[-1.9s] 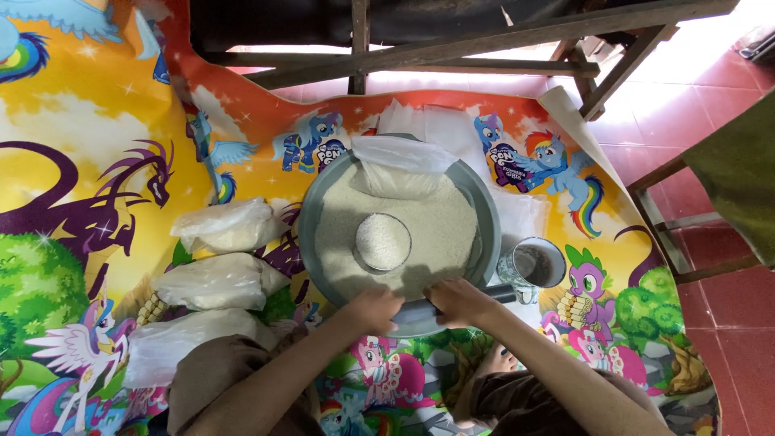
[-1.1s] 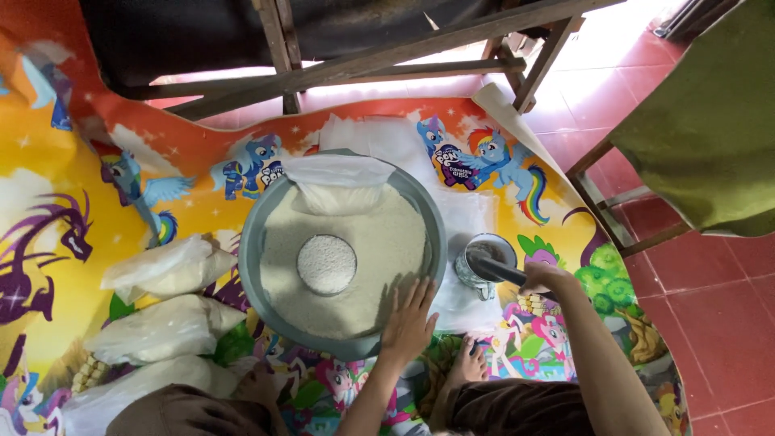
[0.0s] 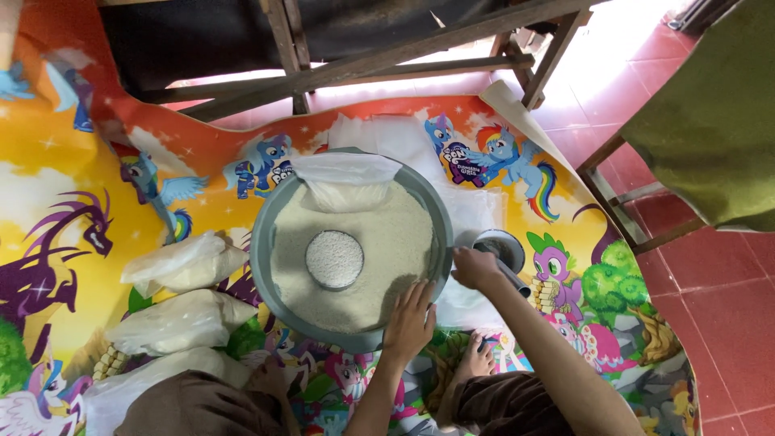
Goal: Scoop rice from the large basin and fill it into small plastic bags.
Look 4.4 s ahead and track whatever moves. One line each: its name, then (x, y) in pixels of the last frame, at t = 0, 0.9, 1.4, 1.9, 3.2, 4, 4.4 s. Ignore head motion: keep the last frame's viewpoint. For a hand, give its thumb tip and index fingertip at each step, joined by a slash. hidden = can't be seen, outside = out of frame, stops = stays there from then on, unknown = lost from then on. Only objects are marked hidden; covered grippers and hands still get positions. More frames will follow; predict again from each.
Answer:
metal measuring can: (334, 259) (337, 265) (326, 261) (327, 262) (394, 256) (395, 255) (400, 255)
left hand: (435, 304)/(437, 282) (318, 300)/(314, 294) (319, 299)/(320, 292) (322, 298)/(320, 292) (322, 298)/(321, 296) stops
right hand: (451, 273)/(455, 259) (350, 299)/(355, 233) (338, 298)/(324, 224) (334, 298)/(315, 231) (394, 285)/(390, 226) (383, 282)/(388, 223) (348, 214)/(363, 181)

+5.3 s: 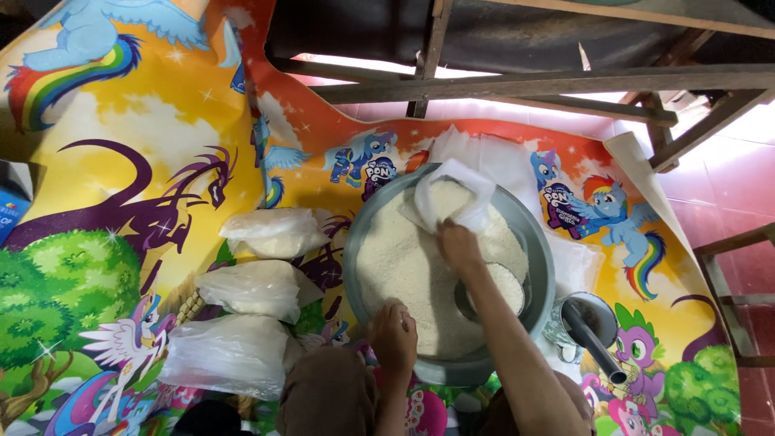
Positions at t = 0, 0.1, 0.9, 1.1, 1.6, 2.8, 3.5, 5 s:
open plastic bag of rice: (453, 200) (451, 204) (420, 272) (417, 288) (420, 288) (418, 288) (425, 280) (408, 279)
left hand: (401, 314)/(406, 312) (402, 313)/(406, 313) (389, 305)/(384, 305) (409, 303)/(380, 296) (383, 274)/(384, 270) (373, 286)/(395, 252) (421, 289)/(439, 262) (413, 327)/(407, 333)
right hand: (436, 232)/(440, 232) (433, 238)/(437, 241) (411, 327)/(410, 324) (415, 353)/(413, 353) (434, 312)/(439, 311) (440, 334)/(443, 321) (505, 328)/(510, 269) (479, 328)/(476, 262)

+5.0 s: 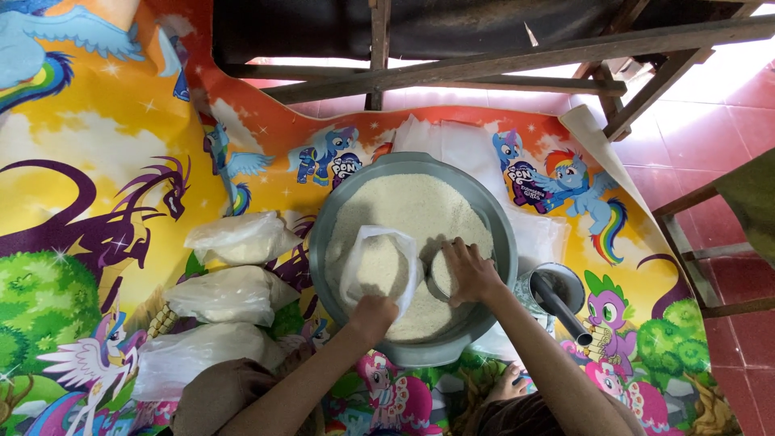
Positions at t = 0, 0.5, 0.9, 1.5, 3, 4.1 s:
metal measuring can: (451, 274) (452, 274) (453, 274) (458, 261) (432, 256) (448, 244)
left hand: (390, 314)/(384, 320) (388, 319)/(369, 285) (373, 312)/(374, 299) (407, 310)/(398, 307) (397, 252)/(395, 248) (359, 269)/(354, 250)
right hand: (450, 306)/(442, 243) (451, 307)/(443, 244) (447, 308)/(443, 245) (453, 299)/(449, 230) (481, 240)/(462, 247) (460, 224)/(477, 238)

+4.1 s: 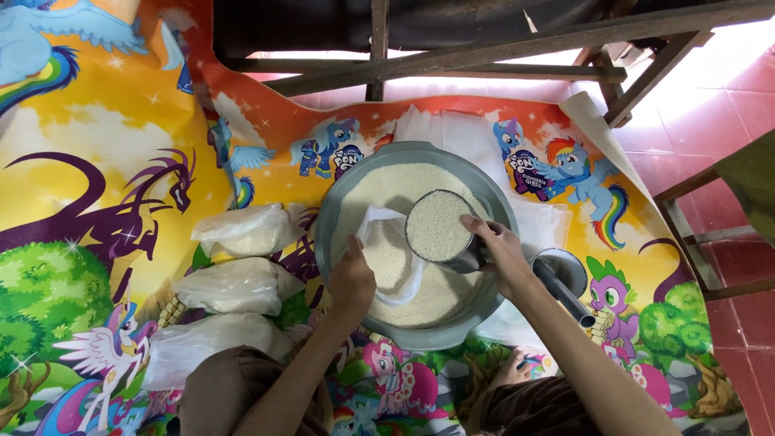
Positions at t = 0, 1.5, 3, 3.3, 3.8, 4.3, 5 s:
right hand: (458, 210)/(476, 225) (430, 219)/(476, 203) (433, 221)/(481, 191) (433, 222)/(481, 192) (432, 221)/(482, 189) stops

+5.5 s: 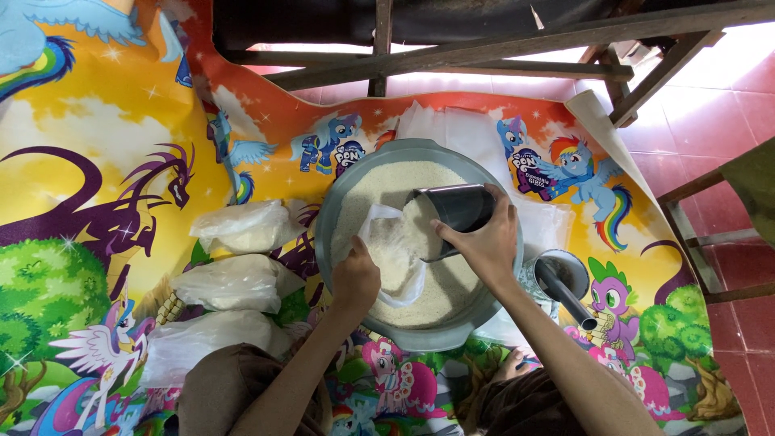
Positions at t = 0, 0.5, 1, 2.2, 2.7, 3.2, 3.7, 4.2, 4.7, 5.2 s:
metal measuring can: (454, 220) (450, 218) (449, 216) (444, 213) (442, 212) (441, 211) (439, 209) stops
right hand: (432, 225)/(490, 184) (430, 226)/(488, 183) (429, 225)/(488, 179) (419, 230)/(480, 177) (419, 233)/(478, 177) (416, 236)/(475, 178) (415, 236)/(474, 178) (415, 239)/(473, 178) stops

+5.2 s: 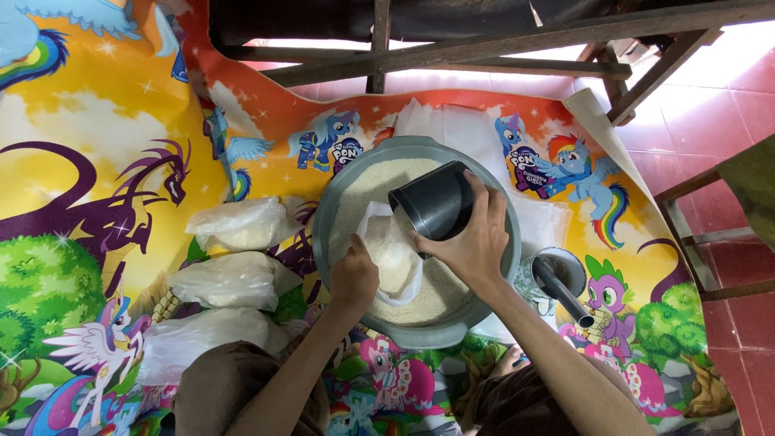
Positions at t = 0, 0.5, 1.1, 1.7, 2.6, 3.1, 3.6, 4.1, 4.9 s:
right hand: (408, 239)/(469, 172) (406, 241)/(467, 174) (406, 242)/(466, 174) (405, 243)/(465, 174) (401, 246)/(461, 174) (398, 246)/(458, 171) (395, 246)/(456, 172) stops

